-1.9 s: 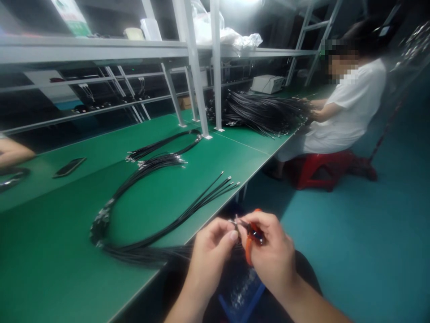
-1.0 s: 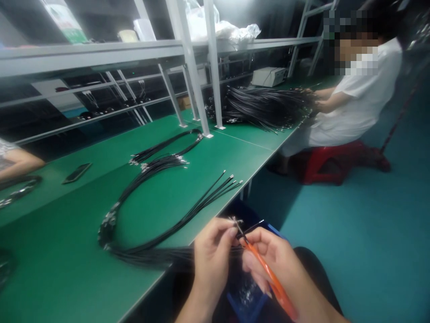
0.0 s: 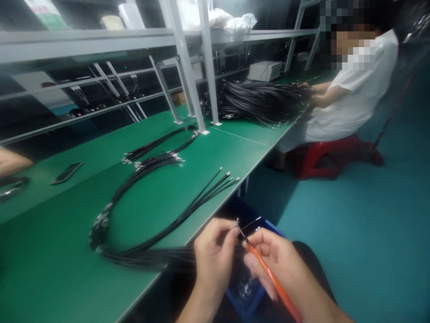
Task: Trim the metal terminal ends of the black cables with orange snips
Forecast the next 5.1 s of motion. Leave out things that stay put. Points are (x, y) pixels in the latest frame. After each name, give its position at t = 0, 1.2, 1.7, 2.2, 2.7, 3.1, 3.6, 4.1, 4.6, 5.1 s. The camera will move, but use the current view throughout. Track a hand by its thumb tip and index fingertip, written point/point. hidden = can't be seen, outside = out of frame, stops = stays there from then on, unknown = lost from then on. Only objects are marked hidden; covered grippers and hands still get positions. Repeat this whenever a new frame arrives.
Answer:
orange-handled snips: (263, 266) (264, 236) (274, 254) (275, 256) (241, 235) (268, 226) (277, 229) (270, 228) (258, 234) (258, 235)
black cable with metal terminal: (236, 226) (248, 230) (237, 223) (242, 225) hidden hidden hidden hidden hidden hidden
black cable with metal terminal: hidden hidden hidden hidden (226, 187) (237, 183) (256, 226) (251, 229) (243, 224) (241, 227)
left hand: (235, 229)/(239, 230) (245, 234)/(247, 239) (237, 228)/(234, 233) (245, 232)/(244, 237) (185, 219)/(190, 220) (203, 211)/(205, 206) (254, 227)/(252, 234) (249, 232)/(254, 238) (244, 225)/(242, 232) (241, 226)/(238, 233)
right hand: (238, 257)/(245, 254) (250, 225)/(259, 214) (259, 265)/(255, 251) (255, 257)/(258, 247) (241, 231)/(240, 228) (257, 216)/(264, 208) (260, 218)/(269, 208) (253, 220)/(261, 210) (244, 226)/(249, 216) (244, 228)/(247, 218)

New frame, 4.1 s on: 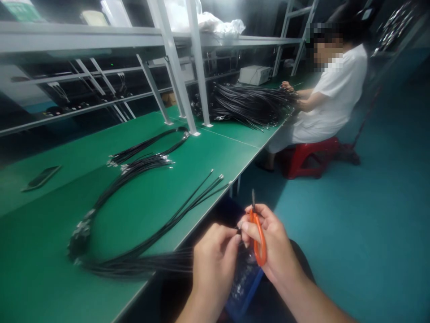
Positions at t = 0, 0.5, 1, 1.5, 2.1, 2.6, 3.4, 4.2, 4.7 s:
orange-handled snips: (257, 230) (246, 236) (246, 238) (247, 237) (243, 228) (243, 231) (242, 233) (247, 237) (236, 241)
black cable with metal terminal: (239, 231) (232, 227) (229, 230) (227, 232) (225, 226) (223, 229) (224, 231) (223, 230) (221, 235)
left hand: (237, 235)/(242, 240) (232, 229)/(230, 235) (229, 230)/(226, 236) (224, 228)/(223, 235) (225, 235)/(225, 234) (225, 234)/(224, 240) (226, 235)/(224, 242) (224, 235)/(222, 241) (224, 240)/(226, 242)
right hand: (241, 222)/(249, 212) (232, 229)/(238, 219) (232, 232)/(236, 221) (233, 230)/(236, 220) (229, 223)/(233, 215) (224, 221)/(236, 208) (226, 223)/(238, 210) (236, 229)/(240, 215) (236, 235)/(227, 229)

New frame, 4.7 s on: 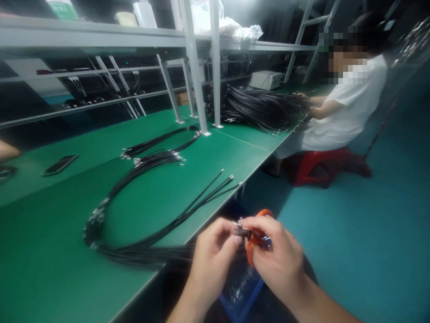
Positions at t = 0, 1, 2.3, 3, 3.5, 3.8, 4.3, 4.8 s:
orange-handled snips: (254, 236) (258, 231) (265, 258) (260, 259) (267, 233) (261, 238) (276, 266) (269, 249)
black cable with metal terminal: (237, 230) (230, 220) (234, 219) (236, 221) (241, 224) (242, 225) (232, 223) (235, 229)
left hand: (241, 235)/(242, 238) (232, 224)/(233, 226) (234, 223)/(235, 224) (234, 224)/(236, 229) (240, 228)/(241, 232) (242, 229)/(243, 234) (231, 226)/(233, 230) (234, 231)/(237, 237)
right hand: (252, 232)/(247, 223) (256, 228)/(254, 220) (242, 247)/(246, 247) (237, 246)/(243, 249) (248, 224)/(261, 213) (250, 227)/(257, 220) (255, 281)/(252, 258) (251, 258)/(245, 247)

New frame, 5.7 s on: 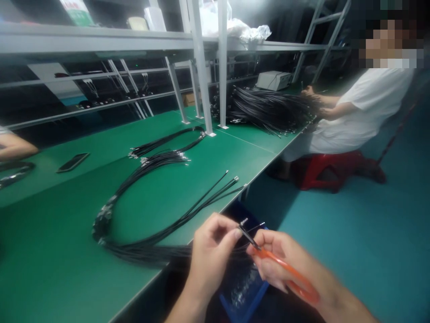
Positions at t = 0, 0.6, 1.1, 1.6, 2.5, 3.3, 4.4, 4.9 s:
orange-handled snips: (275, 259) (287, 247) (279, 241) (282, 233) (293, 233) (277, 231) (271, 238) (266, 233)
black cable with metal terminal: (241, 225) (242, 222) (222, 218) hidden hidden hidden hidden hidden
black cable with metal terminal: hidden hidden hidden (231, 192) (265, 227) (254, 231) (247, 232) (236, 221)
left hand: (238, 231)/(237, 236) (240, 226)/(238, 233) (221, 227)/(224, 224) (189, 217)/(190, 218) (260, 231)/(257, 238) (253, 237)/(256, 242) (244, 227)/(243, 233) (230, 224)/(239, 223)
right hand: (257, 266)/(252, 254) (259, 247)/(264, 232) (256, 234)/(264, 220) (263, 223)/(269, 211) (274, 220)/(284, 209) (261, 221)/(264, 212) (254, 230)/(257, 218) (250, 223)/(254, 214)

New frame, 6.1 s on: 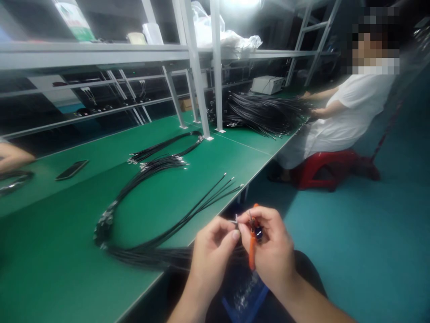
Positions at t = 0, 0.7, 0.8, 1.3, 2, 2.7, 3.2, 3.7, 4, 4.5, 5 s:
orange-handled snips: (253, 237) (267, 240) (263, 240) (272, 240) (263, 246) (260, 262) (259, 262) (263, 267) (263, 265) (264, 266) (263, 232)
black cable with metal terminal: (236, 225) (240, 227) (241, 227) (238, 227) (230, 222) (235, 224) (237, 224) (234, 224) (237, 225) (238, 224) (246, 232)
left hand: (240, 230)/(238, 237) (237, 233)/(242, 235) (238, 234)/(243, 236) (239, 231)/(235, 236) (232, 227)/(228, 233) (237, 228)/(234, 231) (239, 228)/(236, 231) (237, 227)/(235, 230) (238, 229)/(237, 235) (238, 229)/(239, 232) (244, 234)/(243, 242)
right hand: (240, 226)/(248, 216) (246, 223)/(257, 213) (244, 224)/(255, 215) (253, 225)/(259, 214) (253, 240)/(255, 224) (233, 251)/(239, 247) (233, 249)/(241, 246) (238, 264)/(243, 256) (238, 256)/(242, 250) (242, 257)/(247, 251) (245, 220)/(254, 212)

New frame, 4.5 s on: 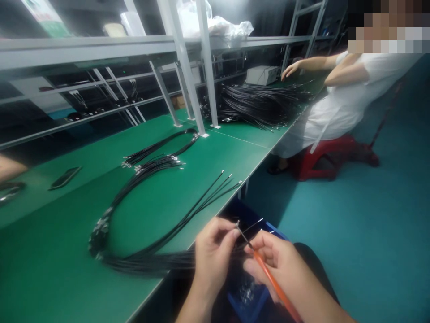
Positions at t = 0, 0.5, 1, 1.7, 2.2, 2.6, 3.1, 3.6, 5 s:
orange-handled snips: (266, 269) (263, 234) (266, 229) (274, 256) (268, 254) (271, 268) (285, 245) (280, 262) hidden
black cable with metal terminal: (237, 226) (246, 235) (242, 229) (228, 225) (235, 231) (233, 229) (241, 230) (240, 228) hidden
left hand: (238, 231)/(238, 235) (244, 236)/(244, 245) (243, 233)/(237, 242) (229, 230)/(226, 235) (236, 237)/(233, 242) (235, 235)/(232, 239) (240, 236)/(242, 239) (238, 233)/(237, 241) (182, 216)/(182, 214)
right hand: (242, 260)/(248, 254) (243, 223)/(253, 212) (250, 218)/(257, 207) (257, 265)/(244, 252) (254, 258)/(243, 252) (248, 278)/(247, 261) (265, 235)/(262, 230) (269, 273)/(254, 260) unknown

